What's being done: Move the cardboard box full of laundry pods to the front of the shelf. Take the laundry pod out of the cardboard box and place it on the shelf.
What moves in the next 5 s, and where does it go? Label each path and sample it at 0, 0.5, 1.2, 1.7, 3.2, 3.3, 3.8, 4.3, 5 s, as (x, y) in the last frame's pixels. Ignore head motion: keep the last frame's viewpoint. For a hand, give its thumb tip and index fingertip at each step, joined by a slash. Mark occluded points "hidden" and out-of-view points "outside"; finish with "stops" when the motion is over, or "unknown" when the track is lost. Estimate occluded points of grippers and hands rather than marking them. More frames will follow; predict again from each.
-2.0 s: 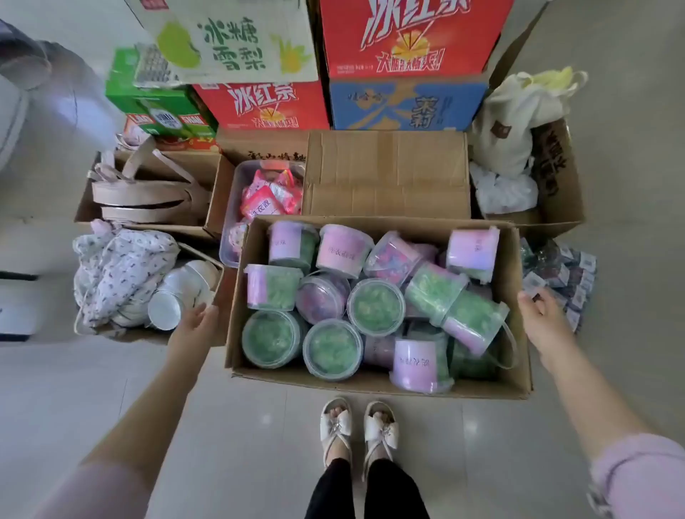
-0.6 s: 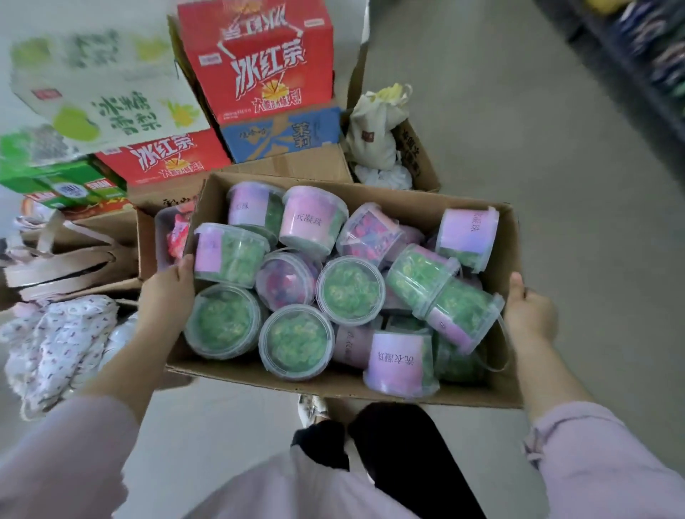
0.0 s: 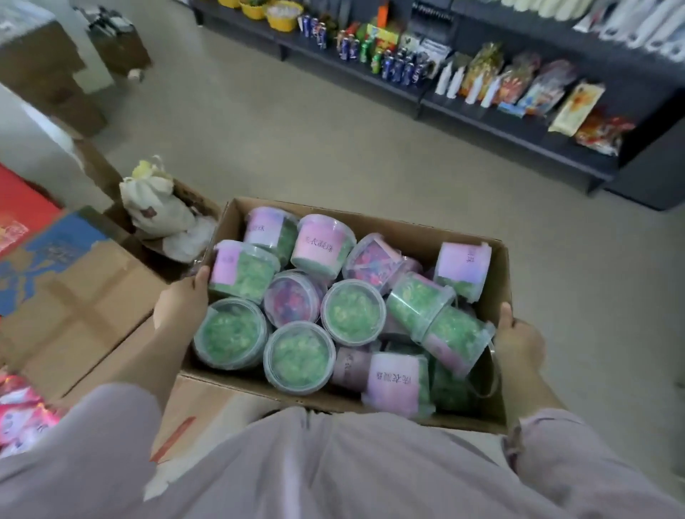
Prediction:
open cardboard box of laundry pod tubs: (351, 316) (530, 288) outside outside outside stops
pink-labelled tub of green laundry pods: (244, 272) (244, 272) (244, 272) (244, 272) (244, 272) (244, 272) outside outside outside
pink-labelled tub of green laundry pods: (462, 270) (462, 270) (462, 270) (462, 270) (462, 270) (462, 270) outside outside outside
left hand: (202, 268)/(199, 291) (448, 181)/(430, 203) outside outside outside outside outside outside outside
right hand: (508, 304)/(500, 334) outside/(678, 396) outside outside outside outside outside outside outside

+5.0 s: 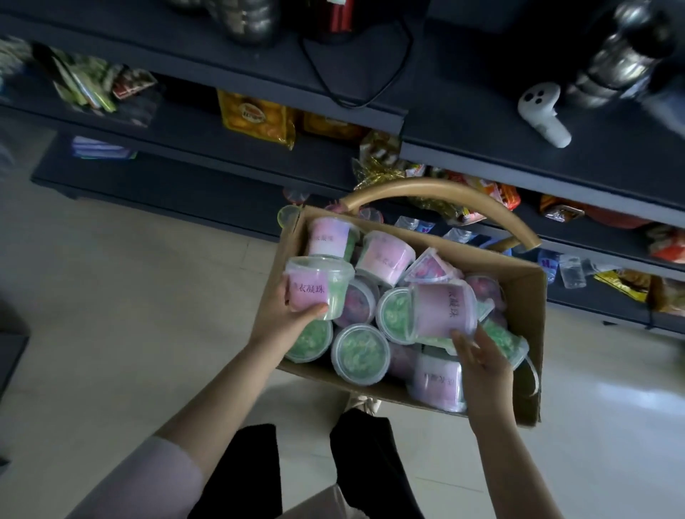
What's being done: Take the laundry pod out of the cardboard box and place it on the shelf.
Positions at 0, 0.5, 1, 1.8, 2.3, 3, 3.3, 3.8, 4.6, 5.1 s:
pink-labelled tub of green laundry pods: (318, 287) outside hidden outside outside outside outside outside hidden hidden
pink-labelled tub of green laundry pods: (443, 310) (16, 98) hidden hidden outside outside outside outside stops
left hand: (331, 309)/(310, 279) outside unknown
right hand: (455, 332)/(458, 317) outside/(32, 77) unknown

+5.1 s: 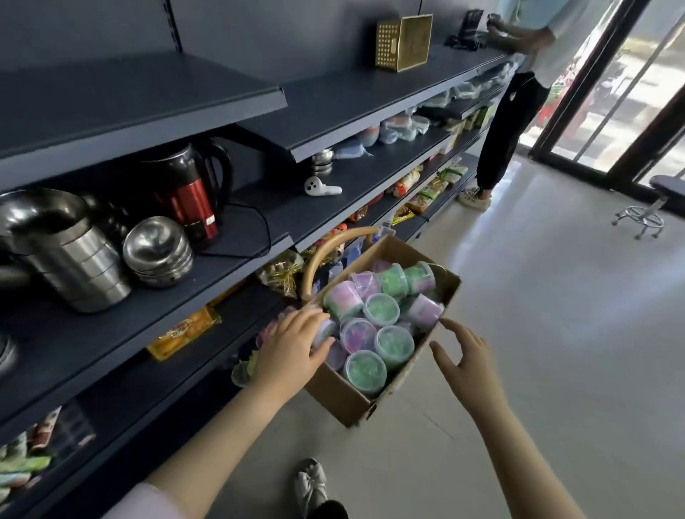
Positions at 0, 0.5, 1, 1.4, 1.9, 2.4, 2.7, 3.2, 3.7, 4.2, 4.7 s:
pink-labelled tub of green laundry pods: (344, 301) (344, 301) (347, 294) (343, 307) (346, 309) (350, 316) (298, 364) outside outside outside outside
pink-labelled tub of green laundry pods: (424, 311) (424, 311) (424, 311) (425, 311) (416, 300) (412, 294) (362, 310) (147, 337) outside outside outside
left hand: (330, 339)/(326, 319) (346, 304)/(336, 295) (353, 290)/(341, 280) (346, 297)/(332, 292) (350, 302)/(340, 299) (347, 309)/(332, 307) (290, 366)/(269, 364) outside unknown
right hand: (432, 346)/(439, 322) (435, 307)/(443, 298) (435, 301)/(442, 302) (433, 302)/(442, 306) (416, 297)/(429, 288) (417, 285)/(416, 286) (373, 298)/(369, 291) (147, 300)/(118, 269) outside outside outside

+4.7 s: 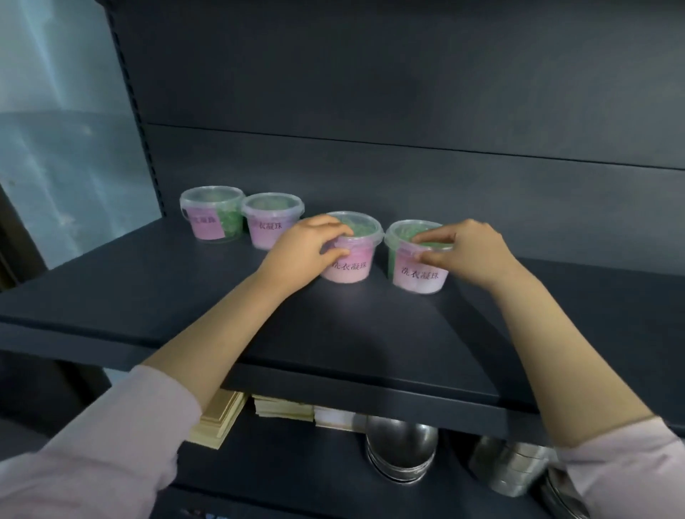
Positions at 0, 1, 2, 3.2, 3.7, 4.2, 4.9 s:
pink-labelled tub of green laundry pods: (349, 247) (338, 227) (335, 221) stops
pink-labelled tub of green laundry pods: (420, 256) (397, 233) stops
left hand: (344, 252)/(348, 232) (333, 226)/(338, 215) outside outside outside outside outside
right hand: (416, 253)/(413, 236) (405, 232)/(398, 220) unknown

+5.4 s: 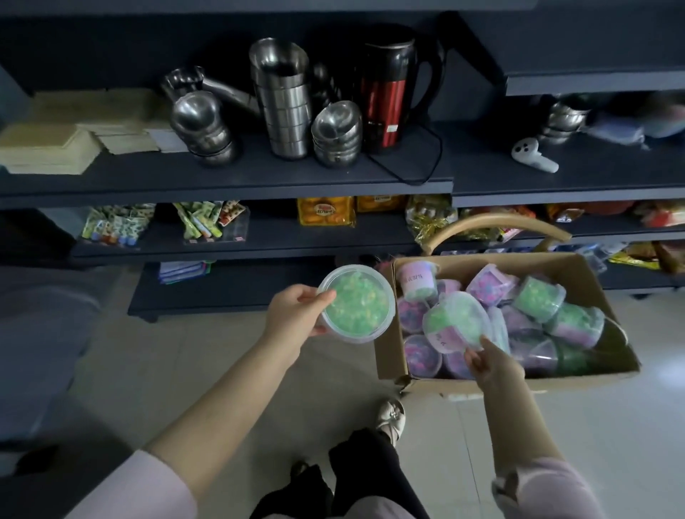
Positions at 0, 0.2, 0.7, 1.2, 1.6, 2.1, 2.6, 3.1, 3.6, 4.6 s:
pink-labelled tub of green laundry pods: (356, 303) (376, 292) (341, 217) (70, 45) outside outside outside outside outside outside
pink-labelled tub of green laundry pods: (456, 323) (461, 301) (428, 208) (191, 29) outside outside outside outside outside outside
left hand: (334, 290)/(325, 295) (353, 282)/(345, 288) (312, 214)/(307, 228) (37, 48)/(49, 71) outside outside outside outside outside outside
right hand: (478, 331)/(479, 342) (479, 313)/(481, 319) (455, 207)/(457, 211) (224, 7)/(227, 19) outside outside outside outside outside outside

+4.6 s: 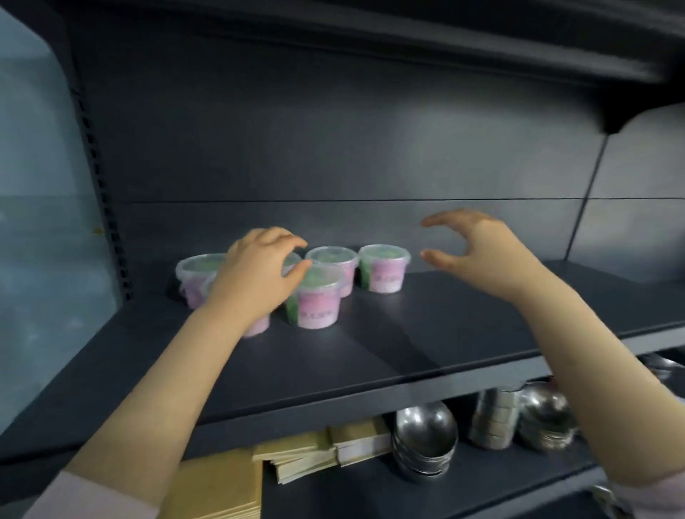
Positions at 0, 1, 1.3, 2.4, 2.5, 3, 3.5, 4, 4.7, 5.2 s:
pink-labelled tub of green laundry pods: outside outside outside outside outside outside outside (559, 427) (394, 297) (377, 286)
pink-labelled tub of green laundry pods: outside outside outside outside outside outside outside (673, 371) (464, 288) (439, 277)
left hand: (306, 258)/(303, 244) outside outside outside outside outside outside (596, 401)/(582, 379) (419, 297)/(405, 287) (388, 283)/(379, 269)
right hand: (423, 253)/(421, 223) outside outside outside outside outside outside (665, 347)/(652, 324) (460, 304)/(449, 281) (444, 277)/(431, 267)

